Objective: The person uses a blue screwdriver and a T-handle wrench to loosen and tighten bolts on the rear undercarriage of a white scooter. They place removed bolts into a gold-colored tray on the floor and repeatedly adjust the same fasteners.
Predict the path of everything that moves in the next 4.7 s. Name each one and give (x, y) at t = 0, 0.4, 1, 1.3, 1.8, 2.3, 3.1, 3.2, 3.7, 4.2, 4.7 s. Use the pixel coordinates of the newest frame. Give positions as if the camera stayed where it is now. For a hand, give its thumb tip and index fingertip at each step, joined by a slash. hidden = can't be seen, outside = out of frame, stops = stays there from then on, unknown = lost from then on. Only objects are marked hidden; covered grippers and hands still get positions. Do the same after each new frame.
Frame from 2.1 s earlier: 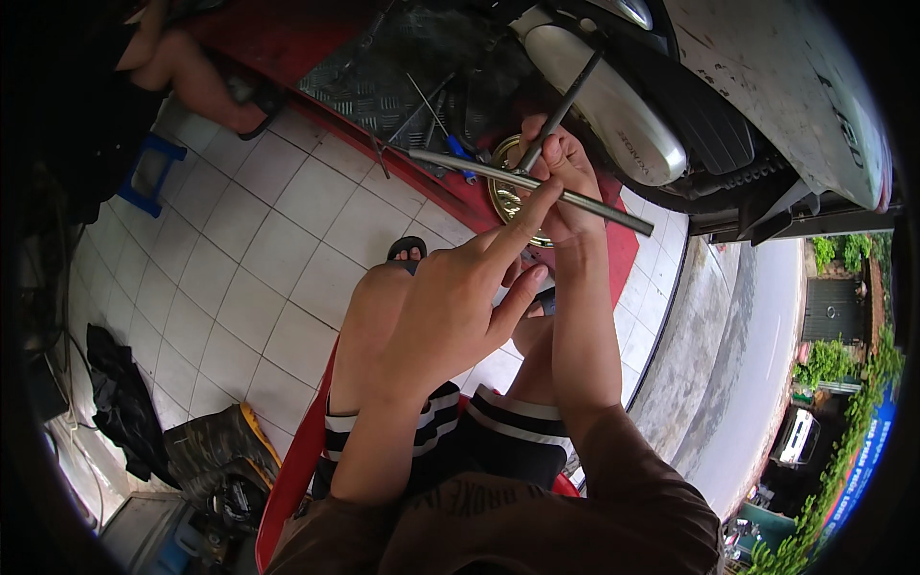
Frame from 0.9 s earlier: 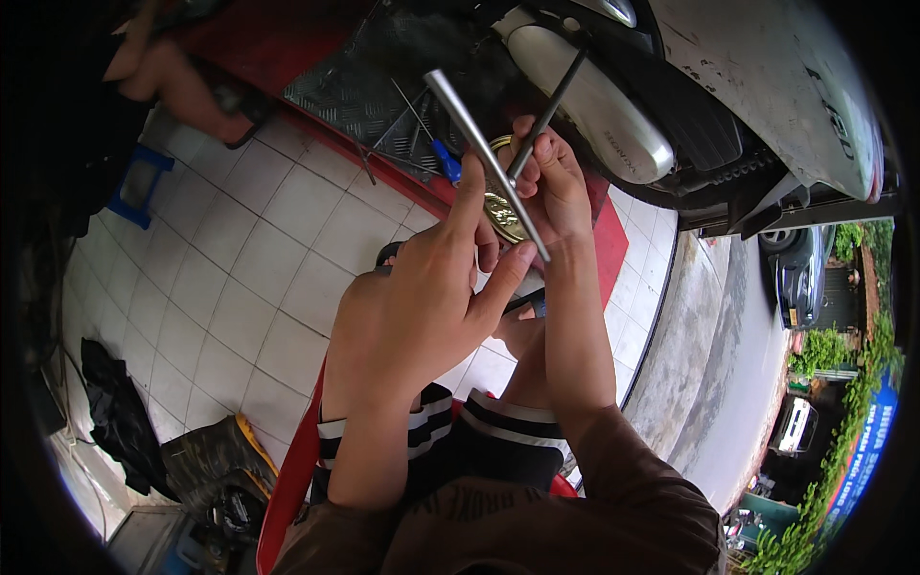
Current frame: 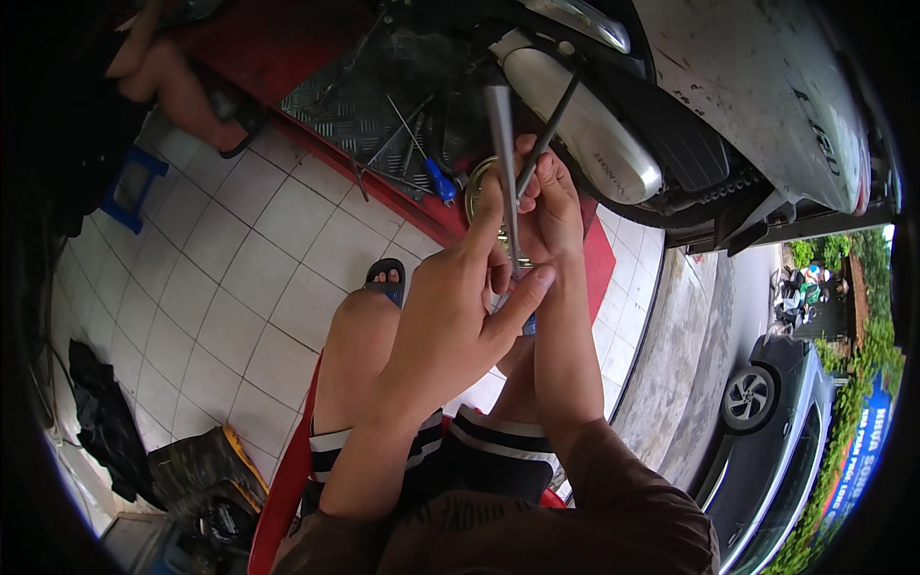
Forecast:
metal T-handle wrench: (532, 158) (529, 158) (520, 171) (525, 186) (507, 162) (520, 160) (515, 232) (520, 229) (584, 261) (594, 264) (580, 266)
left hand: (558, 280)/(523, 187) (546, 280)/(535, 217) (515, 225)/(500, 215) (519, 240)/(511, 227) (498, 201)/(494, 183) (496, 208)/(496, 179) (500, 302)/(494, 278) (500, 307)/(494, 280) (477, 219)/(473, 210) (510, 200)/(515, 190) (517, 186)/(522, 183)
right hand: (551, 153)/(522, 147) (541, 152)/(517, 147) (541, 148)/(517, 159) (538, 160)/(521, 177) (517, 154)/(495, 151) (508, 162)/(494, 160) (501, 248)/(499, 263) (505, 250)/(503, 264) (592, 265)/(592, 285) (598, 269)/(601, 291) (597, 278)/(592, 278)

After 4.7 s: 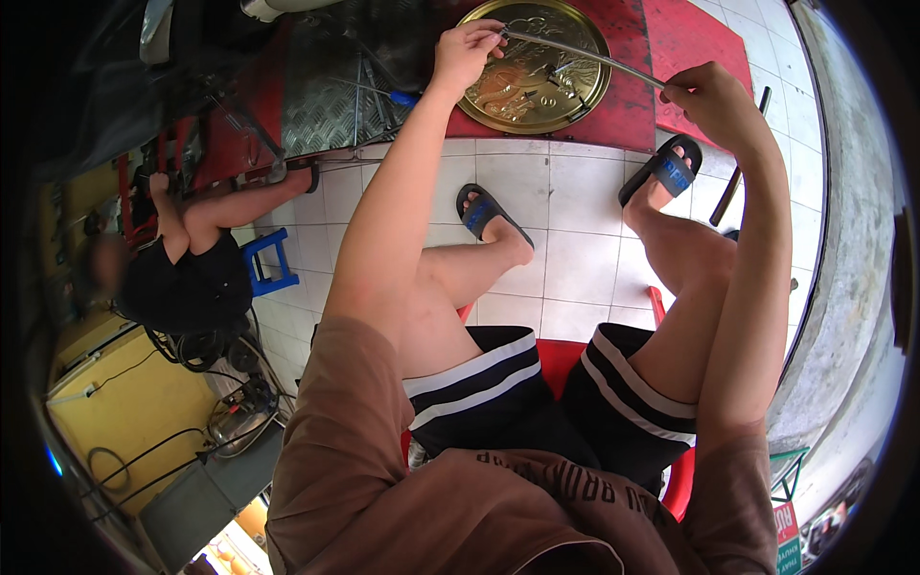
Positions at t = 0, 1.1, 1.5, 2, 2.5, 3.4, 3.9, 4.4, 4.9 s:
metal T-handle wrench: (647, 81) (450, 96) (391, 89) (362, 79) (267, 140) (221, 196) (217, 198) (230, 173) (231, 173)
left hand: (499, 36)/(505, 29) outside outside outside (245, 36)/(263, 9) (266, 250)/(253, 221) (249, 249)/(206, 230) (296, 259)/(268, 209) (267, 249)/(242, 206)
right hand: (670, 91)/(669, 91) (485, 144)/(479, 132) (388, 129)/(390, 120) (318, 116)/(333, 123) (254, 138)/(274, 146) (209, 178)/(229, 174) (204, 158)/(221, 157) (221, 141)/(239, 137) (222, 129)/(235, 127)

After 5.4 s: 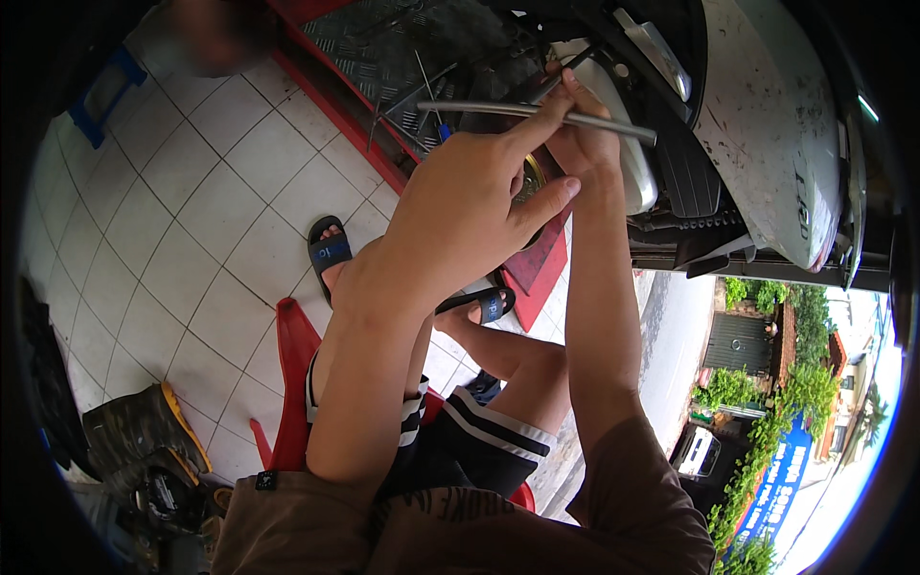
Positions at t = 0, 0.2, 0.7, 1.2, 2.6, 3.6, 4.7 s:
metal T-handle wrench: (549, 89) (547, 96) (554, 95) (558, 94) (550, 89) (535, 77) (570, 276)
left hand: (557, 196)/(530, 110) (547, 188)/(512, 101) (560, 208)/(536, 129) (572, 191)/(531, 113) (547, 95)/(517, 31) (514, 51)/(530, 25) (580, 311)/(590, 297)
right hand: (571, 70)/(555, 68) (575, 72)/(559, 71) (574, 72)/(557, 70) (587, 69)/(567, 67) (586, 65)/(570, 62) (571, 57)/(558, 59) (570, 271)/(566, 268)

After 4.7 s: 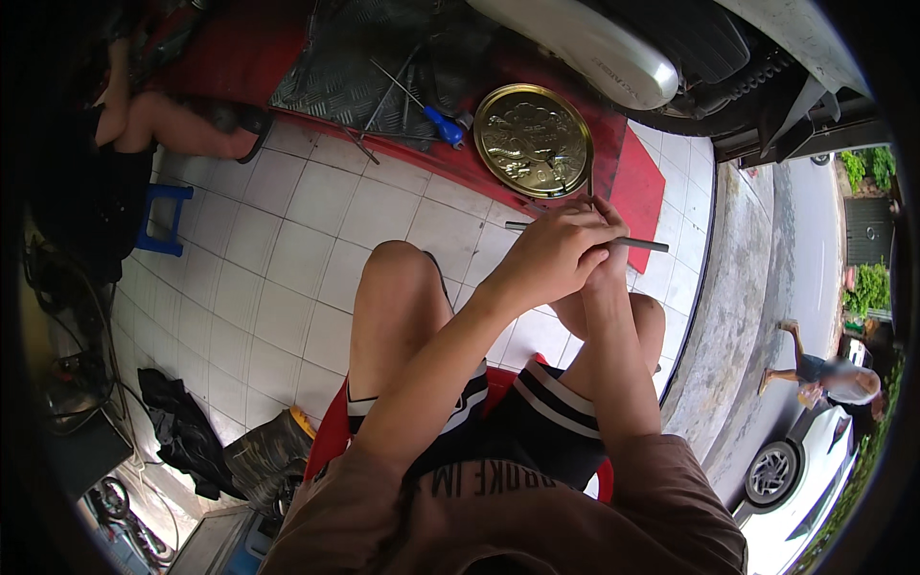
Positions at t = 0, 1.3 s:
metal T-handle wrench: (591, 208) (533, 206)
left hand: (607, 250)/(618, 228) (392, 101)/(475, 63)
right hand: (601, 201)/(589, 200) (568, 223)/(569, 218)

